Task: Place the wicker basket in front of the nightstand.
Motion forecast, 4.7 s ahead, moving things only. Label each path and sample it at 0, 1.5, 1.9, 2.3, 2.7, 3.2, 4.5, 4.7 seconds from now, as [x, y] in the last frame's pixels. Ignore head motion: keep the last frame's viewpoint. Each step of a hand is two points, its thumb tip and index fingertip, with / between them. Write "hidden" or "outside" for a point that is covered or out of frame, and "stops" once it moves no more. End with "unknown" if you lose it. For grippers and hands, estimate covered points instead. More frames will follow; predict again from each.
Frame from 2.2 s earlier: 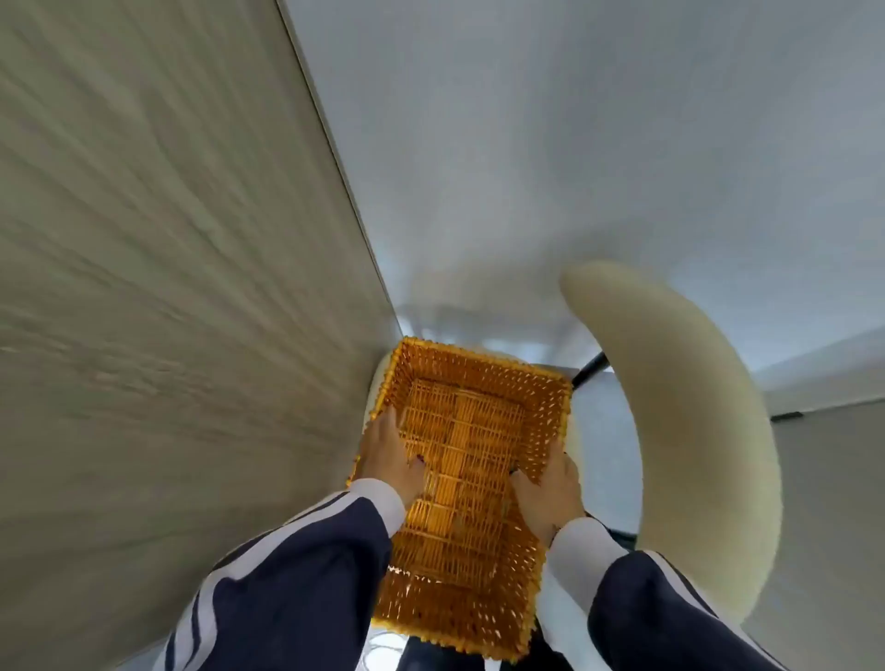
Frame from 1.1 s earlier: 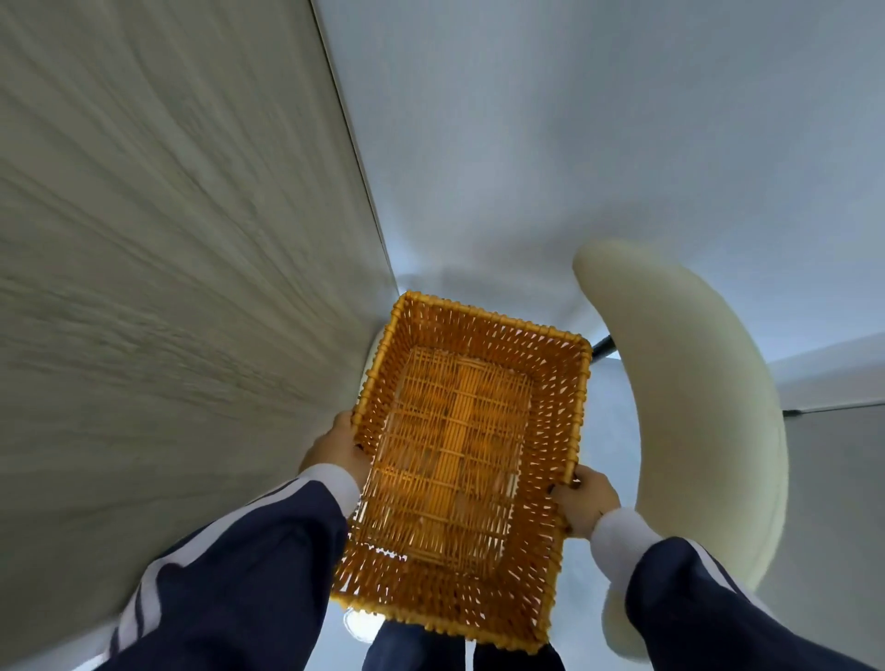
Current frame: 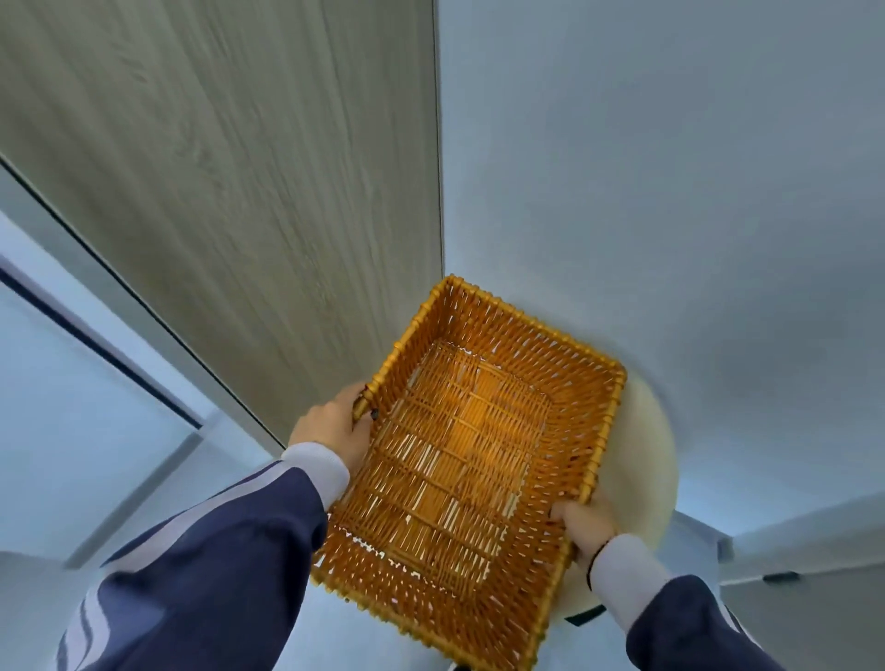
wicker basket: [463, 468] outside outside outside outside outside outside outside
left hand: [368, 404]/[372, 380] outside outside outside outside outside outside unknown
right hand: [550, 517]/[544, 488] outside outside outside outside outside outside outside

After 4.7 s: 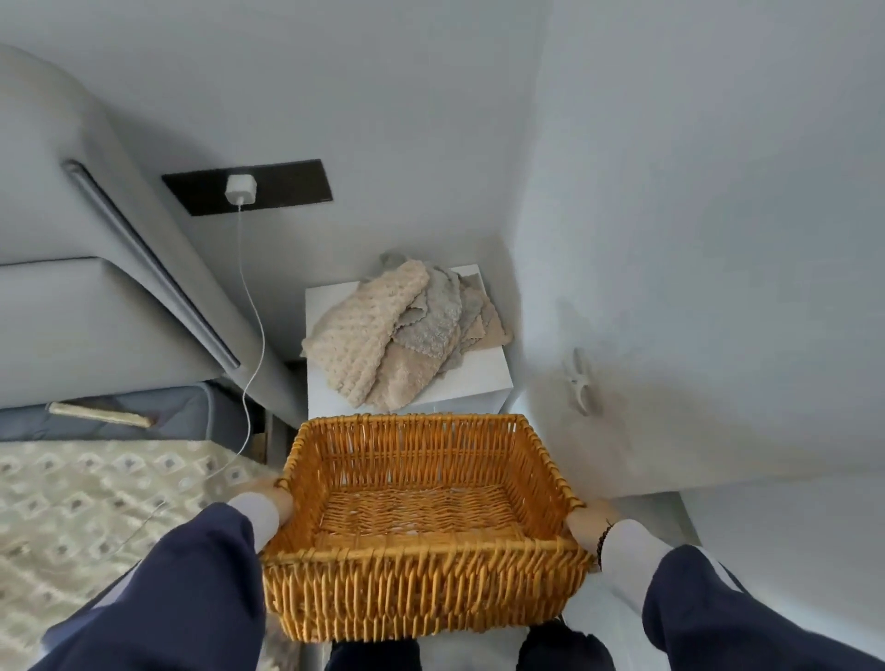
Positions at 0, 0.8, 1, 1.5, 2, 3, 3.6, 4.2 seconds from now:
wicker basket: [422, 519] [410, 515] [405, 520] [416, 517] [414, 538] [410, 531] [414, 521] [404, 532]
right hand: [577, 511]/[562, 523] [525, 516]/[515, 522] [507, 518]/[507, 526] [492, 498]/[490, 491] [497, 508]/[499, 512] [490, 522]/[490, 529] [480, 532]/[482, 533] [453, 522]/[458, 509]

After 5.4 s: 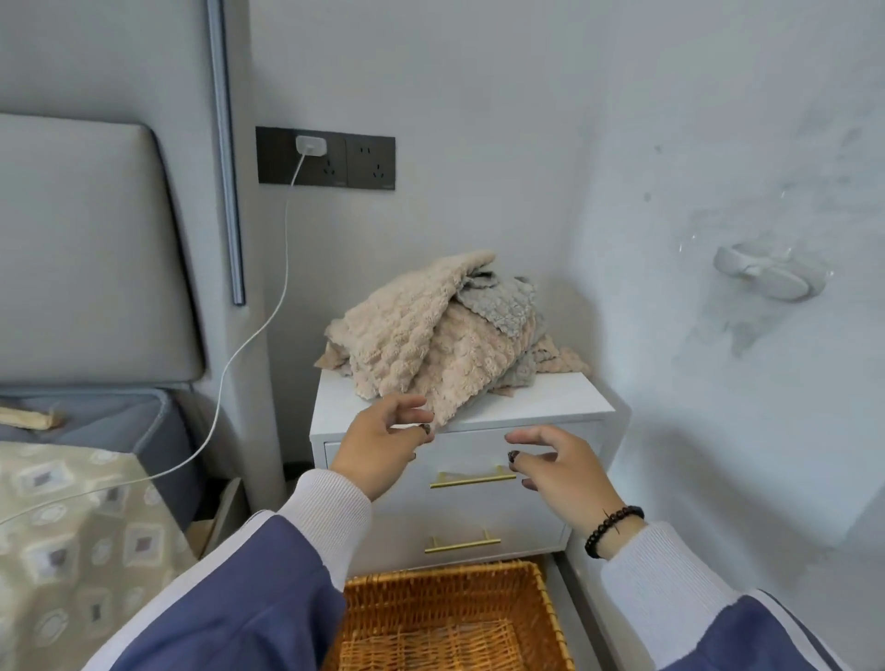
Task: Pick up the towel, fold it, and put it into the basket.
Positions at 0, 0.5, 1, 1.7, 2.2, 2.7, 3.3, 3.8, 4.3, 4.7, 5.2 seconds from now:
beige towel: [401, 318] [401, 310] [409, 325] [482, 511] [397, 455] [396, 451] [405, 433] [448, 463] [475, 481] [497, 509] [469, 495]
pile of beige and grey towels: [484, 339] [484, 339] [484, 339] [484, 339] [447, 329] [444, 303] [441, 314] stops
left hand: [423, 429]/[428, 401] [377, 369]/[382, 346] [382, 375]/[392, 357] [490, 414]/[474, 417] [390, 385]/[350, 384] [368, 380]/[352, 385] [376, 342]/[394, 366] [425, 399]/[440, 376] [463, 429]/[437, 354] [447, 442]/[436, 433] [424, 420]/[404, 426]
right hand: [510, 450]/[501, 435] [458, 287]/[455, 272] [431, 290]/[439, 291] [506, 456]/[506, 459] [432, 393]/[450, 327] [413, 354]/[431, 301] [383, 393]/[390, 395] [436, 472]/[454, 410] [466, 460]/[462, 447] [499, 452]/[476, 418] [508, 435]/[492, 417]

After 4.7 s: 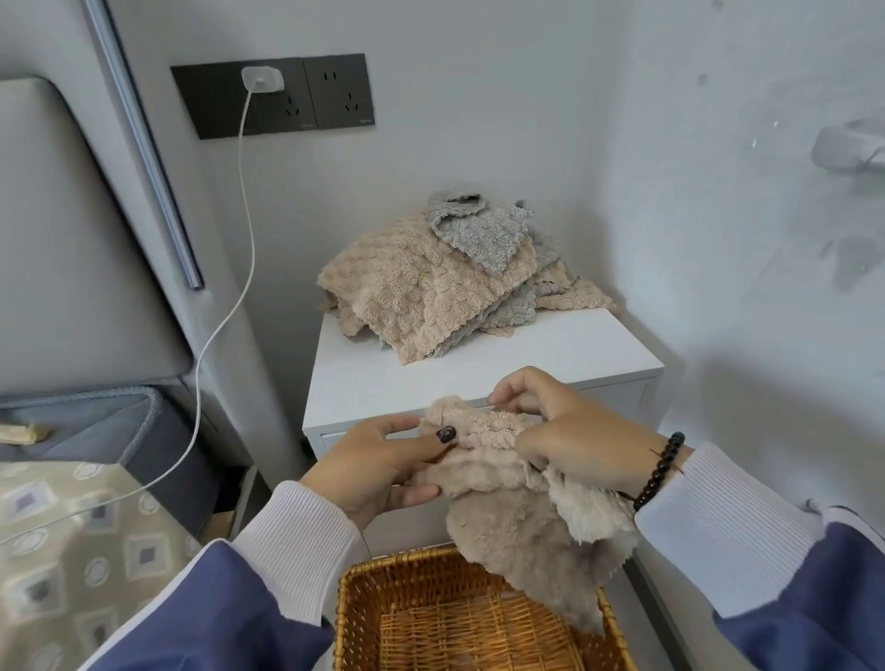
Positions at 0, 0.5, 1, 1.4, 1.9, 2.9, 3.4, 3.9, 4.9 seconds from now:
beige towel: [526, 505] [490, 492] [460, 431] [450, 417] [444, 381] [457, 374] [451, 382] stops
left hand: [454, 441]/[443, 425] [422, 417]/[398, 425] [360, 403]/[359, 403] [339, 371]/[350, 366] [339, 322]/[356, 324] [367, 386]/[381, 357] [352, 409]/[377, 376] [344, 396]/[360, 371] [377, 380]/[372, 373]
right hand: [520, 452]/[487, 411] [531, 426]/[507, 408] [538, 365]/[523, 354] [536, 363]/[531, 351] [523, 310]/[518, 322] [533, 339]/[552, 335] [544, 353]/[538, 339] [546, 355]/[550, 340] [517, 350]/[538, 347]

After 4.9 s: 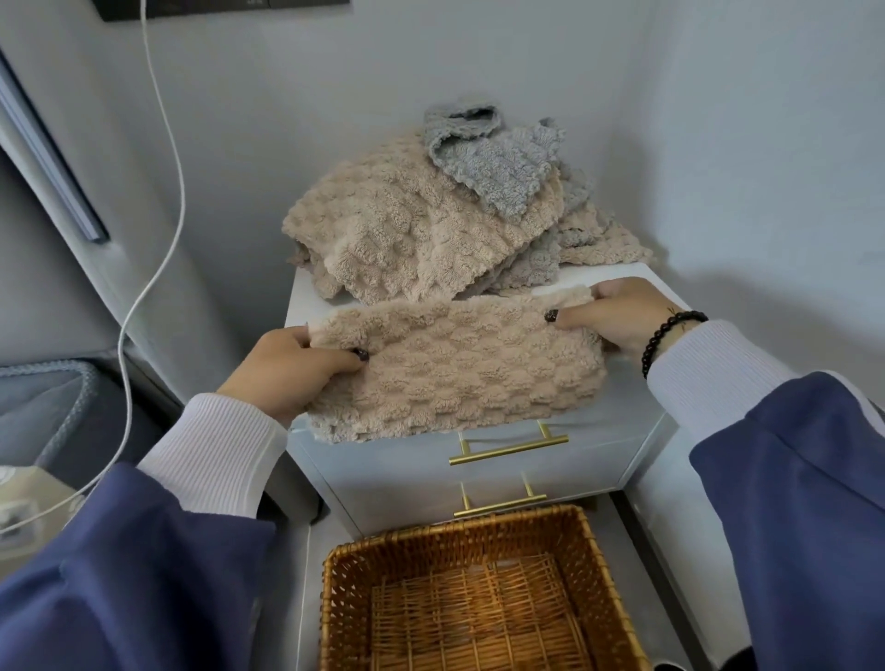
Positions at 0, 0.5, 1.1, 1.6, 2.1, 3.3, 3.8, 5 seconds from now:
beige towel: [459, 367] [464, 382] [487, 431] [501, 423] [535, 469] [482, 487] [539, 568] [506, 506]
left hand: [361, 362]/[354, 352] [334, 383]/[361, 364] [286, 365]/[291, 427] [327, 353]/[344, 376] [411, 393]/[438, 403] [407, 382]/[444, 379] [485, 493]/[449, 393] [507, 503]/[446, 416]
right hand: [541, 321]/[566, 315] [599, 331]/[584, 300] [643, 316]/[643, 350] [638, 333]/[665, 350] [637, 354]/[678, 384] [509, 461]/[535, 389] [527, 504]/[514, 442] [538, 524]/[514, 461]

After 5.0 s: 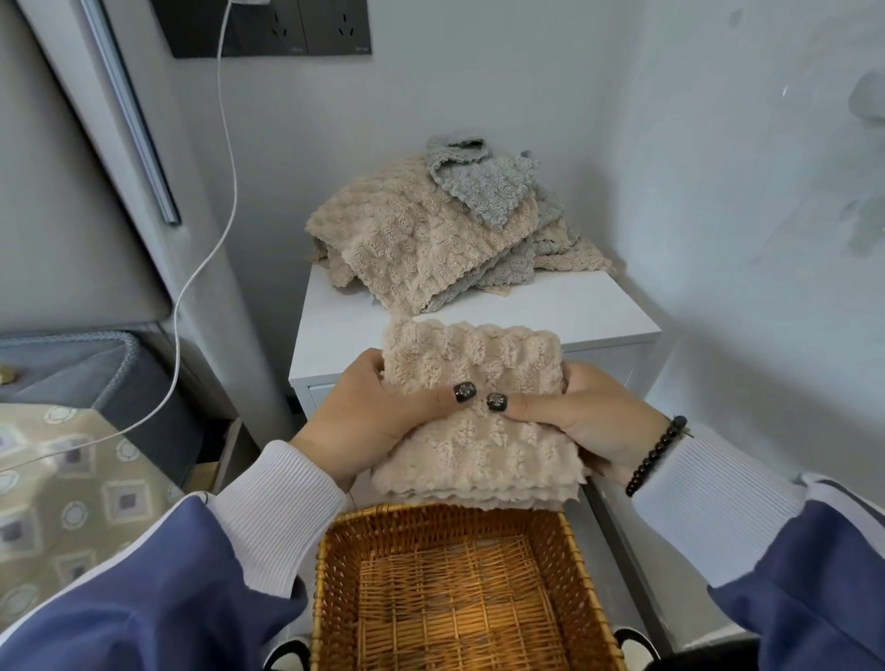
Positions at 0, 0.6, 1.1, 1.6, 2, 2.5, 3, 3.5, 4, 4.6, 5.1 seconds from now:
beige towel: [477, 412] [504, 406] [523, 407] [512, 480] [482, 520] [482, 547] [488, 553] [514, 548] [542, 557] [538, 560] [534, 556]
left hand: [476, 395]/[436, 360] [455, 428]/[468, 383] [413, 404]/[464, 381] [492, 533]/[487, 428] [456, 540]/[468, 503] [388, 532]/[396, 493] [469, 560]/[477, 551] [503, 527]/[505, 536] [527, 522]/[533, 535] [510, 524]/[514, 536] [486, 502]/[493, 517]
right hand: [497, 413]/[485, 388] [542, 400]/[515, 374] [636, 381]/[552, 368] [534, 501]/[510, 412] [503, 534]/[492, 494] [508, 557]/[512, 553] [502, 576]/[502, 579] [518, 576]/[520, 581] unknown

